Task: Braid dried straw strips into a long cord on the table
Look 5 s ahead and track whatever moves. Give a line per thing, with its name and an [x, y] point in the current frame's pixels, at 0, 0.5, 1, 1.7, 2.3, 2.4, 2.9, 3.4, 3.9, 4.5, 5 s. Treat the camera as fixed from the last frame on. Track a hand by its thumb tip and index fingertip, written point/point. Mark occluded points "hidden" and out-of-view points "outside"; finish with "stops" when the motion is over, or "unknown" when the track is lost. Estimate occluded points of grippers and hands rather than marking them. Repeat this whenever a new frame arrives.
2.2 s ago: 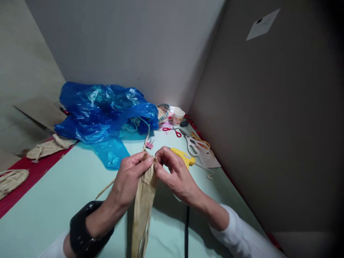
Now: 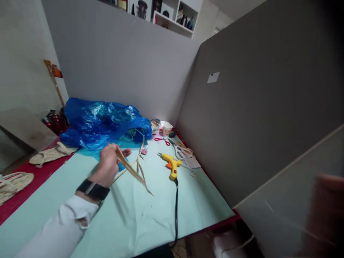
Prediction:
wide dried straw husk: [131, 168] [177, 170] [194, 166] stops
pale straw strip: hidden [251, 227] [216, 203] [160, 204] [129, 196] [129, 200] [137, 200] [126, 221] [92, 207] [117, 226] [92, 189]
thin straw strip: hidden [236, 217] [224, 195] [179, 185] [166, 192] [168, 194] [157, 194] [139, 196] [171, 183] [158, 197] [135, 178]
left hand: [118, 142]/[120, 145] [181, 136]/[179, 135] [196, 143]/[195, 137] [181, 175]/[181, 180] [149, 163]/[149, 168] [150, 162]/[151, 167] [140, 157]/[144, 157] [131, 160]/[133, 167] [110, 154]/[111, 163] [149, 175]/[148, 179] [104, 150]/[99, 149]

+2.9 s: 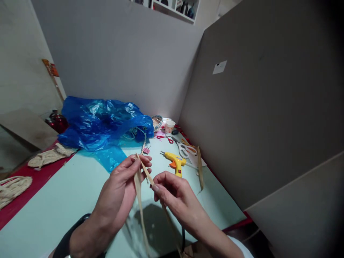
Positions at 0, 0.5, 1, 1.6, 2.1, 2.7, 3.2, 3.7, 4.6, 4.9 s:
pale straw strip: [140, 203] [129, 226] [94, 212] [121, 231] [93, 192] [107, 210] [114, 193] [133, 132] [110, 164] [110, 164]
thin straw strip: [161, 201] [141, 205] [177, 187] [162, 204] [137, 181] [157, 200] [194, 201] [184, 175] [170, 170] [154, 152]
left hand: [142, 159]/[145, 159] [131, 163]/[133, 171] [107, 156]/[108, 167] [152, 179]/[151, 182] [100, 153]/[95, 151] [123, 161]/[118, 161] [142, 137]/[146, 137] [144, 135]/[142, 134] [145, 157]/[141, 159] [149, 154]/[145, 157]
right hand: [152, 185]/[154, 193] [140, 211]/[136, 224] [181, 190]/[175, 205] [169, 208]/[165, 229] [180, 229]/outside [246, 213]/[226, 193] [162, 155]/[159, 157] [159, 149]/[158, 153] [151, 150]/[151, 156] [150, 156]/[150, 160]

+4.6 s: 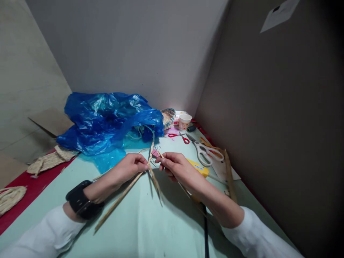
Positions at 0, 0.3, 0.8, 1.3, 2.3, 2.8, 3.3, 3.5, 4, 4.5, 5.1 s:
thin straw strip: [186, 192] [164, 161] [165, 163] [161, 153] [168, 203] [180, 214] [159, 217] [157, 224] hidden hidden hidden
left hand: [151, 165]/[147, 168] [157, 164]/[152, 166] [155, 164]/[152, 169] [155, 165]/[150, 170] [155, 165]/[153, 167] [155, 166]/[153, 170] [156, 164]/[155, 172] [156, 165]/[152, 174] [157, 167]/[155, 169] [155, 163]/[150, 160] [151, 166]/[152, 164]
right hand: [159, 159]/[159, 167] [157, 166]/[158, 171] [161, 168]/[163, 176] [164, 155]/[160, 167] [155, 172]/[159, 174] [157, 169]/[160, 179] [153, 175]/[154, 182] [154, 180]/[152, 182] [157, 164]/[156, 167] [152, 161]/[153, 175] [155, 166]/[153, 175]

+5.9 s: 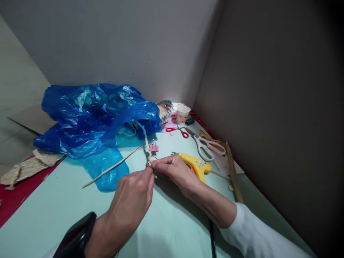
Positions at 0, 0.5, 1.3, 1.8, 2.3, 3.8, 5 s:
braided straw cord: [149, 154] [150, 154] [152, 155] [156, 158] [151, 153] [144, 158] [150, 156]
pink binder clip: [154, 148] [154, 148] [154, 148] [154, 148] [154, 148] [156, 158] [152, 171]
left hand: [152, 174]/[154, 179] [153, 172]/[151, 175] [156, 166]/[153, 175] [158, 171]/[158, 176] unknown
right hand: [154, 166]/[155, 178] [156, 168]/[157, 177] [160, 170]/[161, 178] [155, 191]/[150, 188] [149, 198]/[149, 195] [157, 161]/[160, 154] [153, 167]/[154, 166]

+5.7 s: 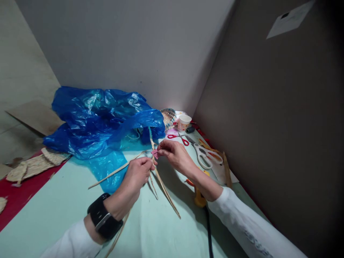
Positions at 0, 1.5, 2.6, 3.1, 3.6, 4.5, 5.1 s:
left hand: [158, 161]/[157, 166] [158, 163]/[155, 167] [150, 164]/[149, 172] [154, 169]/[157, 175] [156, 186]/[159, 179] [162, 163]/[157, 166] [160, 164]/[155, 165]
right hand: [161, 152]/[157, 153] [164, 161]/[161, 160] [157, 163]/[157, 170] [158, 165]/[154, 170] [156, 167]/[155, 171] [162, 167]/[160, 174] [162, 167]/[161, 160]

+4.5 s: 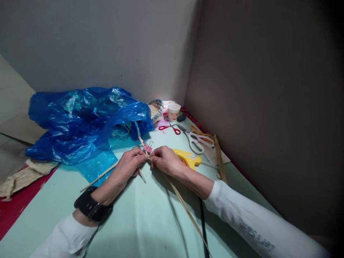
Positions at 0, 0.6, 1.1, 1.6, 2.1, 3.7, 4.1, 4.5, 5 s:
braided straw cord: [144, 148] [143, 148] [144, 147] [134, 140] [126, 158] [137, 163] [134, 164] [138, 163] [140, 161]
pink binder clip: [147, 148] [147, 148] [147, 148] [137, 134] [137, 158] [145, 163] [144, 164] [146, 164] [147, 162]
left hand: [151, 156]/[147, 160] [150, 157]/[145, 158] [151, 156]/[145, 161] [138, 143]/[133, 147] [127, 175]/[130, 176] [138, 181]/[140, 175] [139, 180]/[139, 174] [143, 183]/[144, 177] [140, 182]/[143, 171]
right hand: [153, 159]/[152, 166] [152, 159]/[151, 153] [152, 159]/[151, 153] [154, 159]/[152, 155] [151, 155]/[154, 152] [127, 191]/[141, 175] [135, 184]/[140, 176] [139, 181]/[146, 173] [133, 179]/[136, 184]

